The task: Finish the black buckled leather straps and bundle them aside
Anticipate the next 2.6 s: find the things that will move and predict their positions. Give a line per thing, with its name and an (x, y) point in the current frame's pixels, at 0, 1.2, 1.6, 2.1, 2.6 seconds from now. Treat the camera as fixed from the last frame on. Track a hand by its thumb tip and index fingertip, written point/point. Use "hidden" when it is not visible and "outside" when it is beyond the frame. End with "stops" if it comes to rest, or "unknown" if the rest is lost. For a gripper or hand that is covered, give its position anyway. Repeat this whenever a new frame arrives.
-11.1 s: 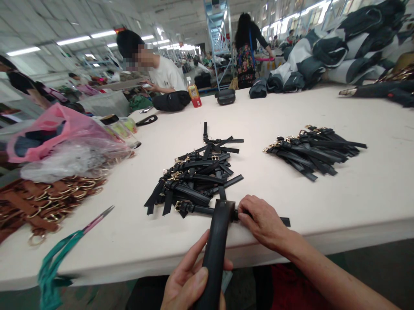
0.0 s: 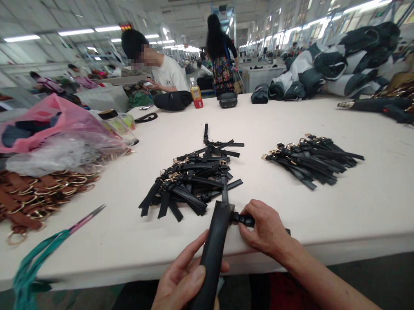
right hand: (246, 223)/(245, 222) (242, 218)/(242, 222) (238, 212)/(241, 219) (237, 202)/(238, 205) (237, 200)/(237, 206)

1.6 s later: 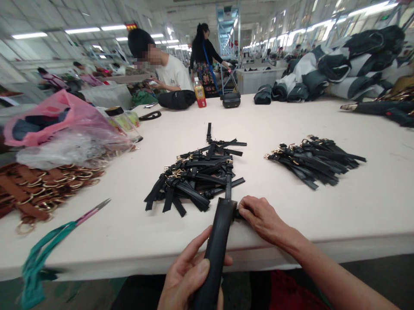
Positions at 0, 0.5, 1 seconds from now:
right hand: (241, 209)/(243, 216) (240, 200)/(240, 203) (240, 197)/(240, 204)

